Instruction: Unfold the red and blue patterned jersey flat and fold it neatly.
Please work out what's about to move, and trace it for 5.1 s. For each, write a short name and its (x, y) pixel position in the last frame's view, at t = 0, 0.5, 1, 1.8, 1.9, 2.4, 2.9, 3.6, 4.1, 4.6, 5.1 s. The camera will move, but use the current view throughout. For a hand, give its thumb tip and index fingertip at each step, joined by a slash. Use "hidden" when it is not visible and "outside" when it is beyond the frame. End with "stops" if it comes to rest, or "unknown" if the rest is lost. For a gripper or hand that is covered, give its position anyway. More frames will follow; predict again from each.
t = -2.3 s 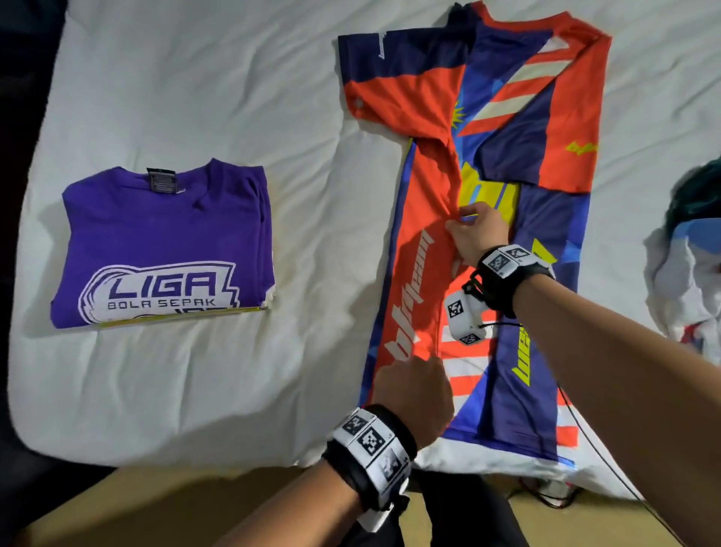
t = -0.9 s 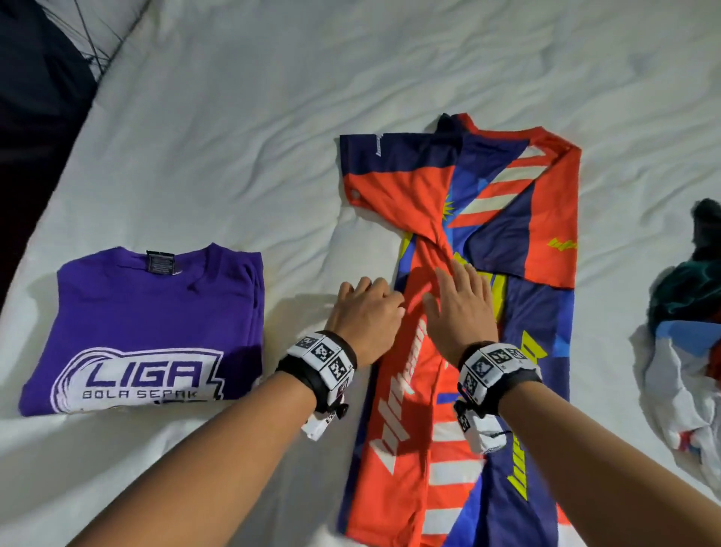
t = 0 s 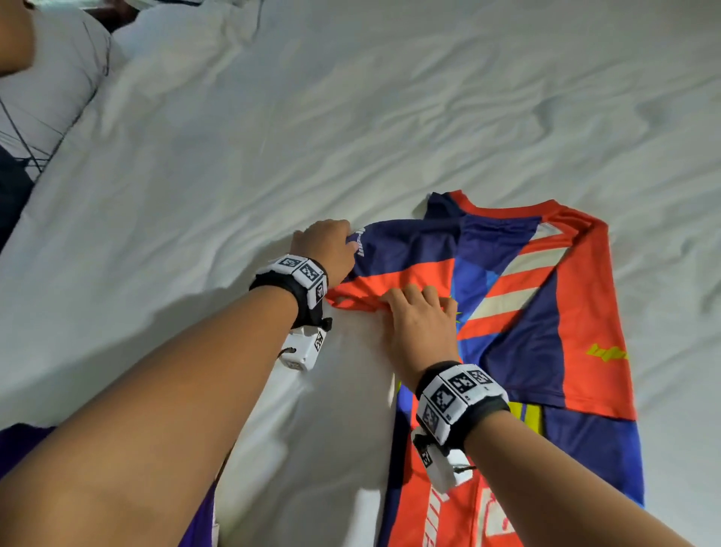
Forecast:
red and navy striped jersey with yellow star: (507, 400) (521, 427) (519, 434) (512, 427) (514, 424) (516, 430) (511, 443) (530, 503) (535, 507) (555, 503) (537, 399)
left hand: (355, 242)/(347, 243) (450, 239)/(439, 246) (427, 348)/(421, 375) (460, 357)/(474, 313) (449, 335)/(466, 293) (450, 273)/(451, 229) (434, 385)/(422, 335) outside outside outside (434, 419)/(442, 408)
right hand: (391, 319)/(389, 312) (542, 322)/(529, 305) (504, 356)/(512, 319) (469, 381)/(500, 343) (469, 381)/(501, 342) (469, 380)/(501, 341) (466, 379)/(499, 339) outside outside outside (645, 478)/(616, 439)

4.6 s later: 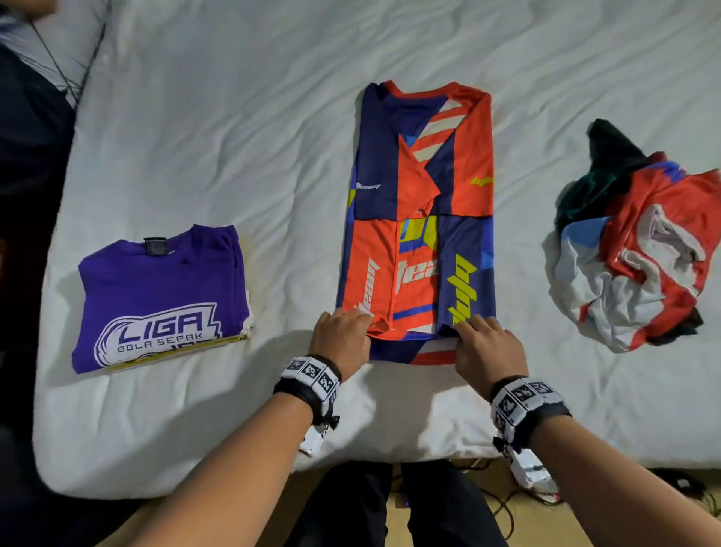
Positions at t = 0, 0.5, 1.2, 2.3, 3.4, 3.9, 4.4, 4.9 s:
red and navy striped jersey with yellow star: (421, 231) (422, 192) (424, 184) stops
left hand: (359, 335)/(365, 328) (363, 208)/(369, 204) (404, 196)/(398, 172) (378, 192)/(364, 172) (402, 212)/(388, 183) (371, 240)/(354, 216) (375, 288)/(364, 260) (356, 269)/(362, 270)
right hand: (468, 356)/(466, 347) (478, 226)/(467, 211) (437, 193)/(441, 171) (497, 161)/(496, 164) (430, 227)/(445, 199) (443, 249)/(453, 223) (452, 279)/(466, 256) (479, 281)/(474, 272)

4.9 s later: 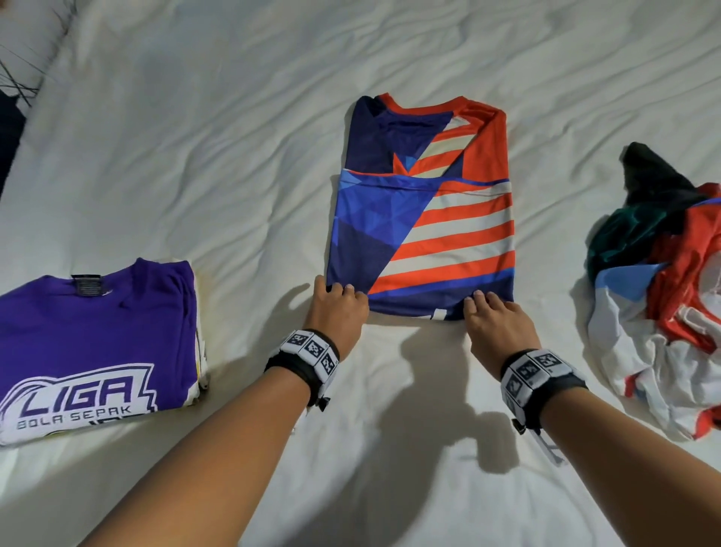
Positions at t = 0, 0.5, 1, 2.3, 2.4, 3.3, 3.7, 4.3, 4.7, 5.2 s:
red and navy striped jersey with yellow star: (424, 214) (418, 287) (417, 258) (421, 237) (421, 237) (422, 242) (419, 241) (431, 230) (543, 116) (408, 278)
left hand: (340, 318)/(347, 317) (349, 342)/(340, 347) (345, 211)/(343, 214) (379, 218)/(362, 189) (409, 246)/(403, 210) (366, 245)/(351, 222) (493, 240)/(471, 250) (506, 241)/(494, 239) (534, 126)/(528, 119) (333, 307)/(328, 303)
right hand: (494, 337)/(487, 324) (499, 368)/(485, 363) (504, 225)/(495, 217) (461, 223)/(483, 198) (424, 241)/(435, 211) (488, 264)/(497, 236) (506, 280)/(518, 282) (510, 276)/(512, 285) (565, 162)/(572, 138) (340, 346)/(331, 336)

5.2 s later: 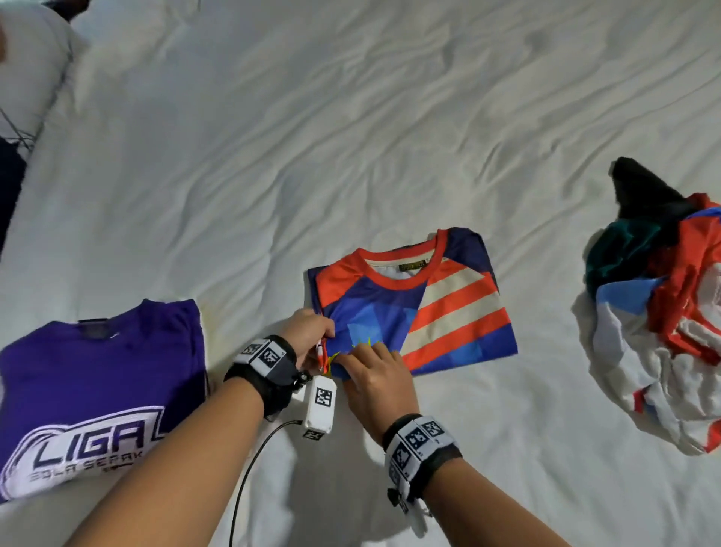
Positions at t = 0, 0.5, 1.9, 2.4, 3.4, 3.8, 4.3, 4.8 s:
red and navy striped jersey with yellow star: (411, 305) (391, 321) (391, 325) (392, 325) (89, 372) (111, 380) (106, 392) (116, 391)
left hand: (339, 337)/(333, 333) (302, 352)/(292, 332) (376, 339)/(342, 310) (322, 325)/(305, 300) outside outside outside (70, 408)/(52, 363)
right hand: (348, 377)/(338, 367) (443, 331)/(444, 310) (405, 337)/(425, 300) (457, 311)/(459, 287) (152, 336)/(153, 299) (169, 399)/(196, 351) (172, 416)/(194, 370) (75, 421)/(127, 357)

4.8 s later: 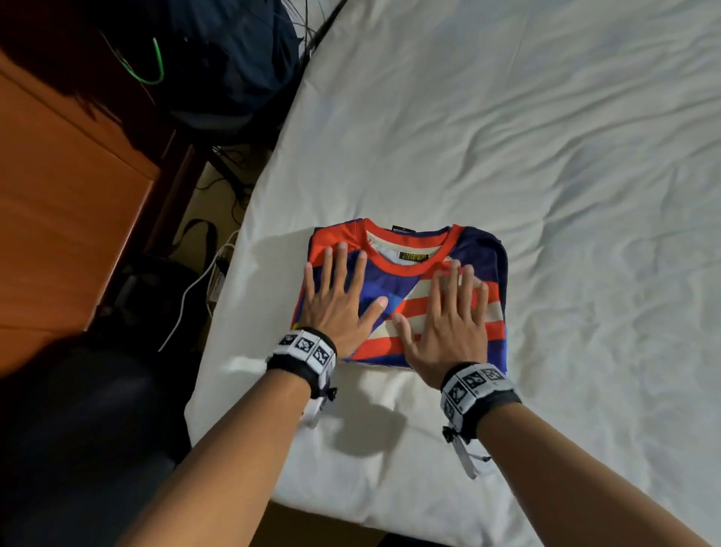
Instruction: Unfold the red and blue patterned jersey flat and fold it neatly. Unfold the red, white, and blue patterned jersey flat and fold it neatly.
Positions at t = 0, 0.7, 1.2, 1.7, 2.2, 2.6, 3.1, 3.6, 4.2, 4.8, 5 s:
red and navy striped jersey with yellow star: (402, 299) (404, 301) (362, 280) stops
left hand: (381, 300)/(359, 255) (340, 304)/(320, 271) (531, 299)/(517, 289) outside outside outside unknown
right hand: (399, 313)/(443, 273) (426, 325)/(446, 286) (611, 324)/(599, 301) outside outside outside outside unknown

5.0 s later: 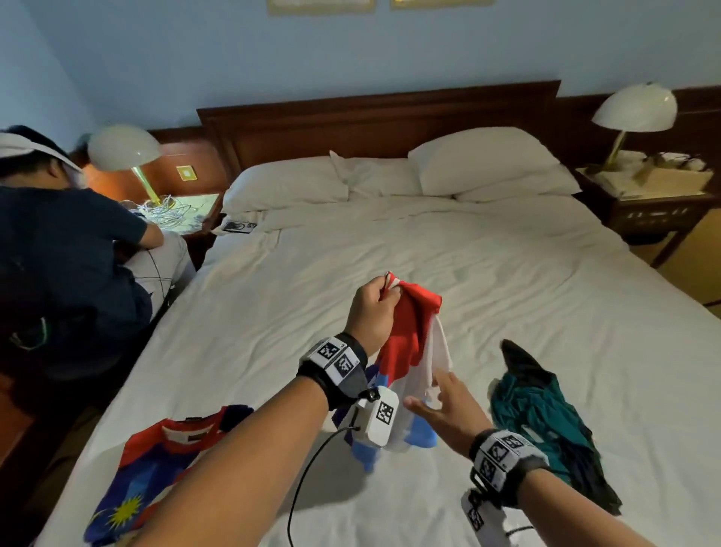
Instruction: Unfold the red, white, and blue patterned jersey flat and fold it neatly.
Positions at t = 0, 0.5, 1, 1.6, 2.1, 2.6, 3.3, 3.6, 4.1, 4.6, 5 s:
red, white and light blue jersey: (403, 367) (379, 404) (399, 418) (399, 412) (409, 415) (407, 411) (420, 416) (403, 390) (417, 404) (408, 394) (396, 381)
left hand: (395, 288)/(396, 299) (349, 326)/(341, 325) (396, 348)/(389, 372) (370, 338)/(372, 361) (377, 342)/(377, 348) (372, 332)/(373, 345) (414, 340)/(410, 349) (357, 313)/(353, 323) (411, 353)/(408, 358) (385, 336)/(394, 332) (298, 339)/(292, 340)
right hand: (405, 402)/(416, 384) (422, 341)/(423, 350) (433, 328)/(435, 338) (425, 348)/(428, 351) (410, 348)/(414, 351) (436, 362)/(447, 377) (440, 356)/(451, 367) (464, 366)/(473, 383) (455, 368)/(449, 364) (463, 347)/(460, 356) (533, 312)/(524, 317)

